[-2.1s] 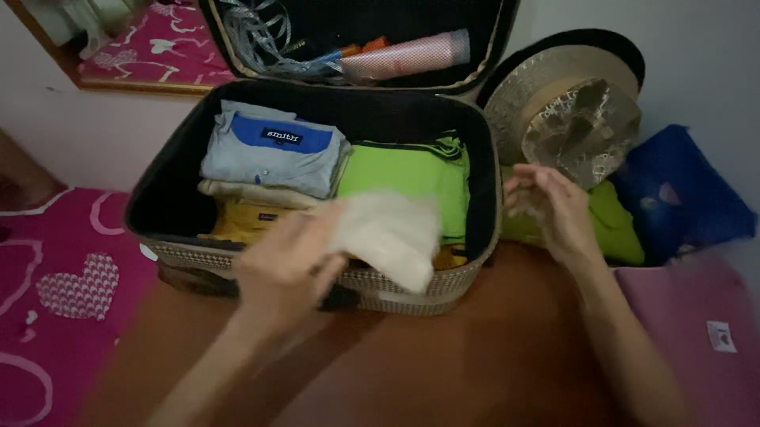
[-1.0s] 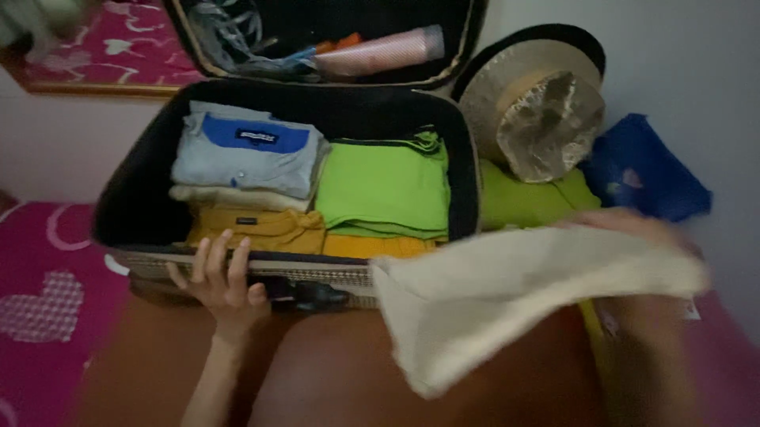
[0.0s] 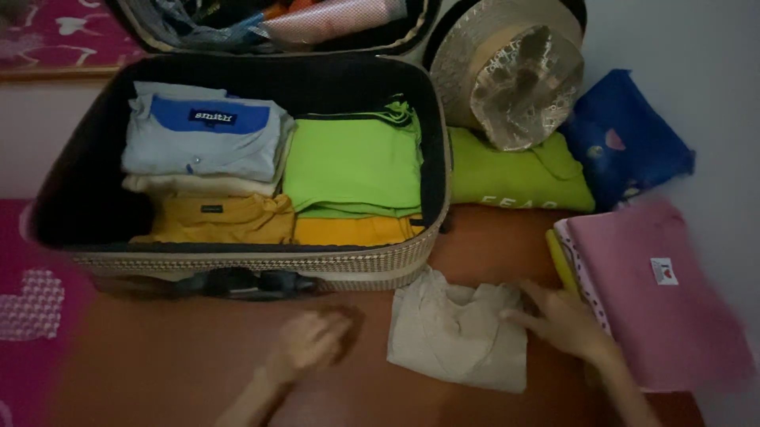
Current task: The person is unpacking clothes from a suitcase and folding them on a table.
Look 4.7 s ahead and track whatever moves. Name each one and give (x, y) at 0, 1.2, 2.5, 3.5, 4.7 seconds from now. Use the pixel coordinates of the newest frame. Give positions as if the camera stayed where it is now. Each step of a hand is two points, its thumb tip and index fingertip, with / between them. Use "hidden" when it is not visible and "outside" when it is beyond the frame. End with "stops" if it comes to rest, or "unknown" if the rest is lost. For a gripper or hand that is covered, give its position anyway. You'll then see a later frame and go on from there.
beige top: (457, 332) (452, 334) (455, 351) (520, 340) (490, 341)
left hand: (335, 334)/(340, 319) (391, 337)/(393, 313) (386, 333)/(390, 316) (390, 330)/(404, 312) (424, 322)/(418, 321)
right hand: (505, 313)/(514, 283) (475, 344)/(475, 297) (471, 361)/(459, 339) (556, 290)/(549, 247) (535, 282)/(544, 250)

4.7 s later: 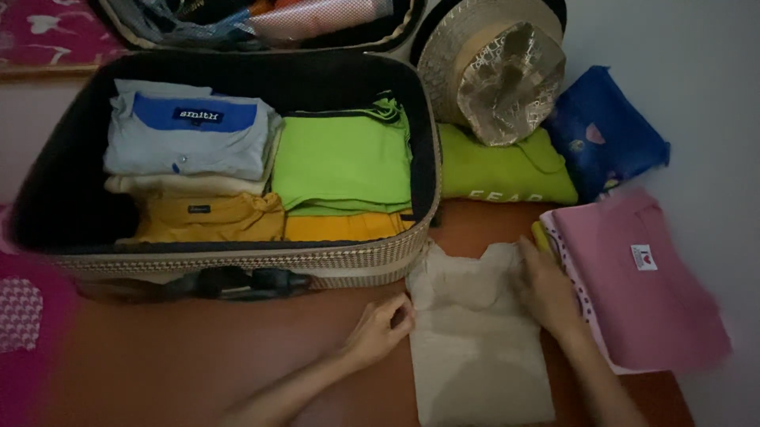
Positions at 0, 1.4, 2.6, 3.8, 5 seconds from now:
left hand: (413, 319)/(408, 319) (422, 379)/(430, 371) (424, 380)/(431, 371) stops
right hand: (519, 274)/(526, 242) (524, 278)/(515, 263) (474, 248)/(487, 237) (536, 248)/(537, 243) (525, 252)/(524, 243)

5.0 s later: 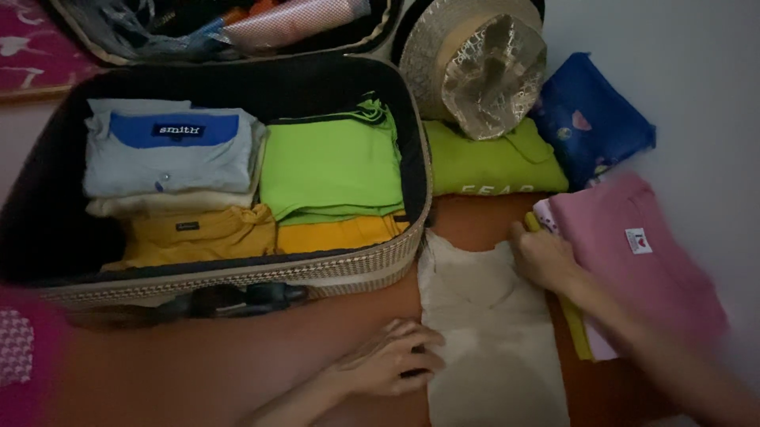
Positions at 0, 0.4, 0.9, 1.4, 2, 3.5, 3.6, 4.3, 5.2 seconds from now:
beige top: (490, 332) (491, 334) (490, 332) (490, 341) (487, 337) (487, 329) (487, 331) (520, 280) (482, 311)
left hand: (430, 380)/(437, 372) (427, 380)/(437, 372) (428, 373)/(441, 351) (418, 351)/(419, 341) (420, 355)/(424, 346) (436, 328)/(427, 326) (432, 321)/(423, 316) (448, 294)/(455, 259) (429, 329)/(432, 289)
right hand: (521, 247)/(520, 238) (528, 247)/(522, 228) (543, 309)/(548, 302) (431, 277)/(443, 266) (433, 253)/(429, 251) (529, 328)/(542, 296) (537, 322)/(542, 295) (592, 275)/(595, 245) (541, 311)/(550, 284)

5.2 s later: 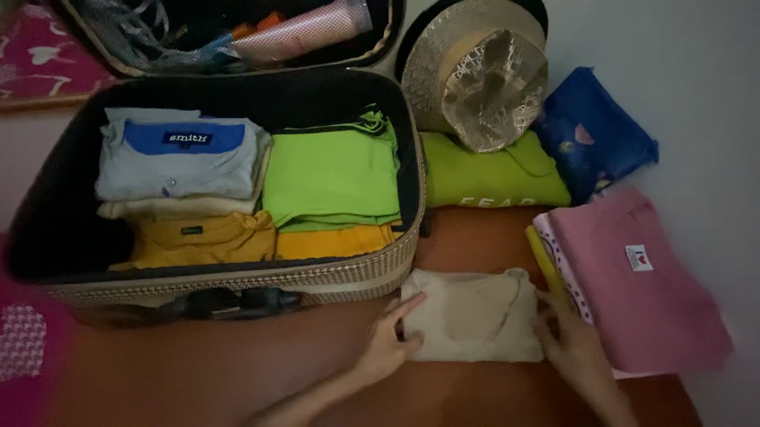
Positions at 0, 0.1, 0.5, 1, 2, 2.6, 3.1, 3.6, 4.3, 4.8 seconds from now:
beige top: (471, 316) (469, 317) (464, 324) (464, 316) (464, 323) (457, 324) (471, 333) stops
left hand: (419, 332)/(424, 293) (420, 341)/(422, 294) (424, 347)/(428, 293) (426, 343)/(431, 292) (424, 332)/(417, 290) (420, 335)/(407, 287) (422, 331)/(407, 285) stops
right hand: (534, 319)/(544, 292) (535, 319)/(542, 290) (511, 298)/(513, 267) (529, 279)/(537, 261) (489, 318)/(501, 273) (487, 311)/(502, 268) (505, 329)/(515, 285) (718, 399)/(736, 372) (653, 382)/(667, 331) (639, 375)/(667, 324)

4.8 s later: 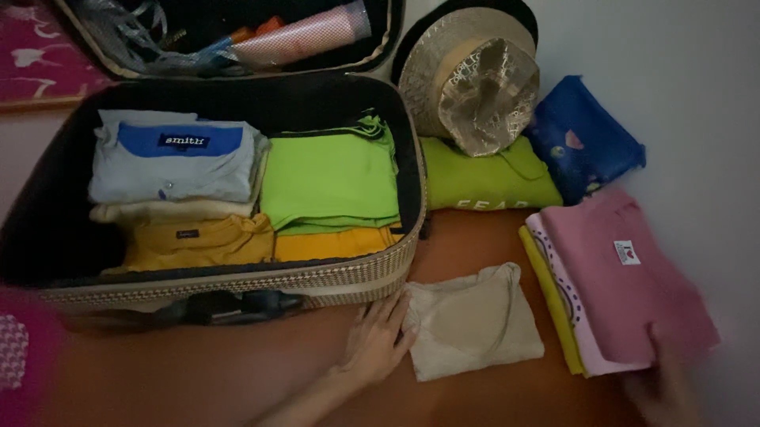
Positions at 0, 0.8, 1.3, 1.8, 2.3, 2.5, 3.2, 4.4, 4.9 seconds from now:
beige top: (473, 323) (473, 323) (473, 323) (473, 323) hidden hidden hidden (523, 266) (507, 272)
stack of folded pink and yellow shirts: (617, 282) (618, 286) (659, 285) (569, 271) (501, 310) (500, 306) (507, 308) (621, 287) (595, 273)
left hand: (414, 330)/(403, 290) (411, 328)/(403, 288) (415, 337)/(421, 304) (362, 325)/(371, 302) (357, 331)/(364, 307) (358, 331)/(365, 308) (356, 333)/(364, 310) (355, 333)/(362, 311) (353, 340)/(360, 320)
right hand: (626, 372)/(651, 321) (622, 359)/(648, 328) (650, 330)/(659, 305) (574, 290)/(568, 283) (564, 288)/(551, 284) (558, 273)/(548, 273) (561, 292)/(555, 280) (691, 332)/(694, 329) unknown

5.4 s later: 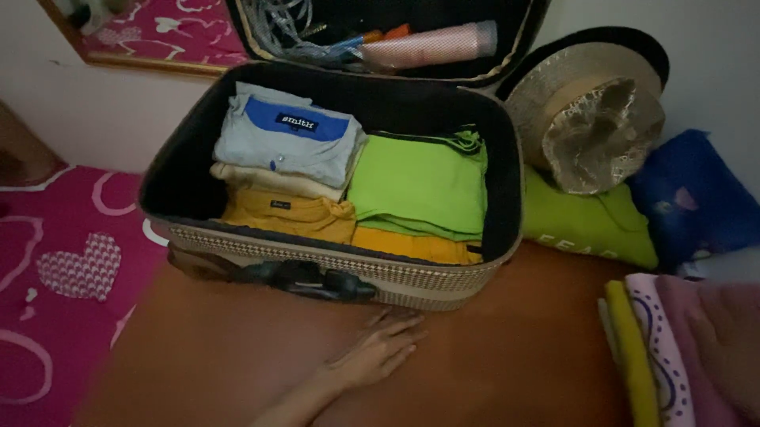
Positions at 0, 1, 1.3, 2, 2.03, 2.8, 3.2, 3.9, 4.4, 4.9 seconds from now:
grey shirt with blue collar: (289, 136) (289, 136) (289, 136) (306, 119) (306, 117) (310, 146) (316, 143) (476, 277) (472, 278) (622, 331)
left hand: (411, 351)/(424, 335) (281, 172)/(274, 126) (296, 182)/(301, 131) (296, 143)/(284, 119) (298, 139)/(286, 114) (285, 157)/(232, 117) (283, 141)/(291, 122) (387, 258)/(414, 214) (389, 272)/(392, 230) (366, 294)/(350, 263)
right hand: (712, 332)/(713, 307) (523, 329)/(534, 293) (523, 330)/(535, 297) (522, 327)/(535, 294) (522, 327)/(535, 294) (541, 324)/(547, 288) (533, 327)/(543, 299) (585, 290)/(542, 291) (548, 300)/(526, 289) (683, 362)/(683, 358)

